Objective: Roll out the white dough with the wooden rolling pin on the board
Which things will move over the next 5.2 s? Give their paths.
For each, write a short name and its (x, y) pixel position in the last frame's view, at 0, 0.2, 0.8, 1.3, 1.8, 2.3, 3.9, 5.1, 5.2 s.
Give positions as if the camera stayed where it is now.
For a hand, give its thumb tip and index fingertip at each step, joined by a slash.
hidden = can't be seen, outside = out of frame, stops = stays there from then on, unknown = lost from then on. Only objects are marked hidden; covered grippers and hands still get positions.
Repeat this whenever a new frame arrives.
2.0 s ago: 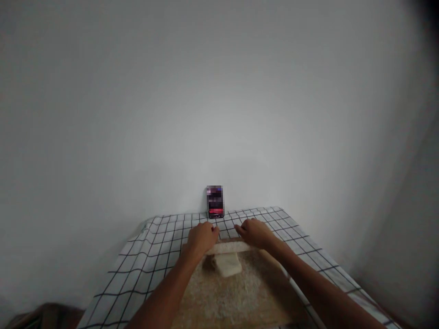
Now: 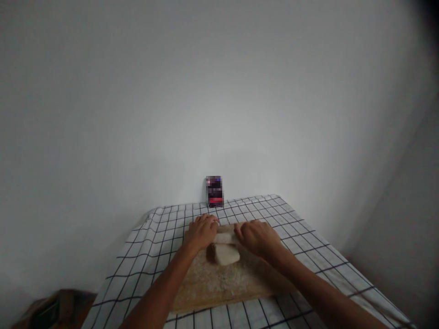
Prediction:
wooden rolling pin: (226, 238) (225, 244) (225, 257) (226, 254) (227, 239) (229, 257) (227, 238) (225, 234) (224, 232)
left hand: (214, 224)/(217, 223) (211, 229)/(216, 226) (209, 246)/(215, 236) (210, 240)/(214, 235) (212, 225)/(213, 220) (213, 246)/(216, 237) (212, 226)/(213, 226) (222, 224)/(213, 237) (221, 221)/(213, 232)
right hand: (236, 226)/(244, 236) (234, 236)/(244, 246) (241, 270)/(239, 267) (237, 247)/(241, 246) (237, 222)/(239, 227) (243, 248)/(244, 253) (235, 219)/(237, 226) (231, 213)/(237, 223) (229, 211)/(235, 220)

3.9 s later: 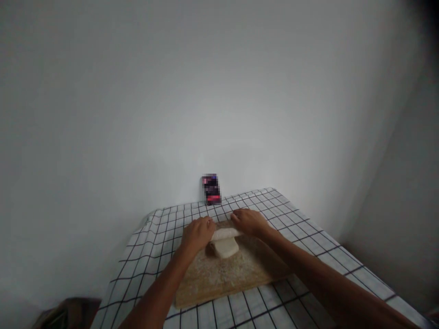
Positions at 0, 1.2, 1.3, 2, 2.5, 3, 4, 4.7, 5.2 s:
wooden rolling pin: (226, 233) (224, 230) (223, 228) (222, 228) (225, 246) (229, 253) (227, 239) (226, 238) (223, 226)
left hand: (210, 223)/(212, 223) (220, 220)/(212, 234) (219, 218)/(212, 229) (210, 224)/(212, 220) (216, 248)/(221, 230) (218, 264)/(225, 242) (216, 233)/(215, 223) (217, 236)/(215, 225) (211, 218)/(211, 219)
right hand: (233, 215)/(235, 221) (228, 209)/(235, 218) (227, 207)/(233, 215) (229, 220)/(232, 225) (232, 241)/(234, 238) (238, 250)/(238, 236) (237, 228)/(238, 233) (232, 223)/(235, 226) (232, 212)/(233, 217)

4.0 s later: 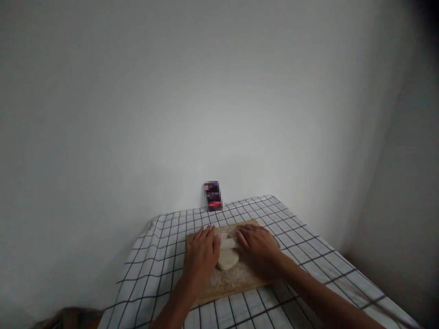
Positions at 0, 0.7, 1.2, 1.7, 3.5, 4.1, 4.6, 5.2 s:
wooden rolling pin: (228, 243) (227, 241) (224, 231) (223, 234) (264, 234) stops
white dough: (227, 253) (227, 253) (227, 253) (227, 253) (216, 212) (230, 251) (234, 256) (234, 258)
left hand: (218, 237)/(216, 227) (218, 239)/(216, 229) (213, 223)/(213, 224) (212, 229)/(211, 235) (212, 215)/(212, 200) (220, 245)/(217, 237) (234, 253)/(229, 238) (238, 271)/(234, 249)
right hand: (238, 232)/(238, 238) (233, 227)/(235, 231) (233, 217)/(234, 223) (233, 224)/(235, 229) (256, 240)/(265, 250) stops

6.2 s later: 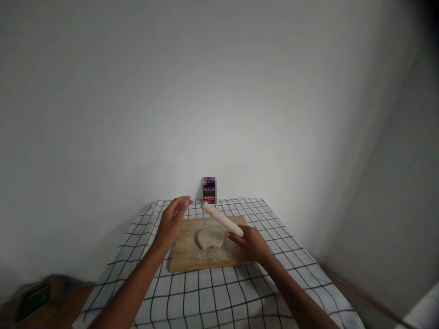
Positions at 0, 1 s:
wooden rolling pin: (228, 224) (218, 242)
left hand: (187, 201)/(191, 198) (205, 229)/(211, 222)

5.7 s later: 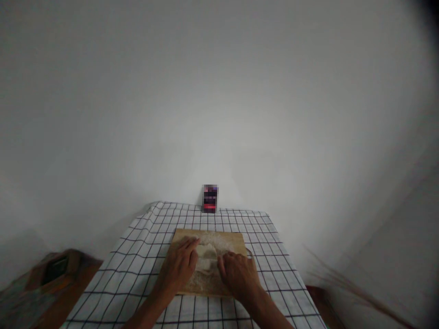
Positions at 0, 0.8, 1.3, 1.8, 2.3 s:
wooden rolling pin: (207, 265) (206, 257) (208, 257) (205, 278) (203, 270)
right hand: (219, 256)/(223, 265) (224, 250)/(222, 244) (227, 251)/(224, 242) (221, 270)/(220, 259) (216, 254)/(223, 268)

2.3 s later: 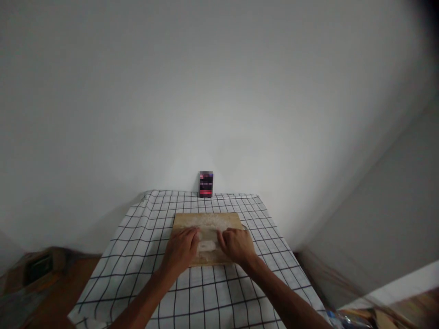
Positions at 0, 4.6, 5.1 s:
wooden rolling pin: (208, 246) (203, 278) (204, 267)
white dough: (208, 239) (201, 231) (204, 232)
left hand: (197, 234)/(201, 230) (196, 232)/(196, 219) unknown
right hand: (219, 231)/(225, 243) (212, 284)/(221, 264) (213, 272)/(223, 258)

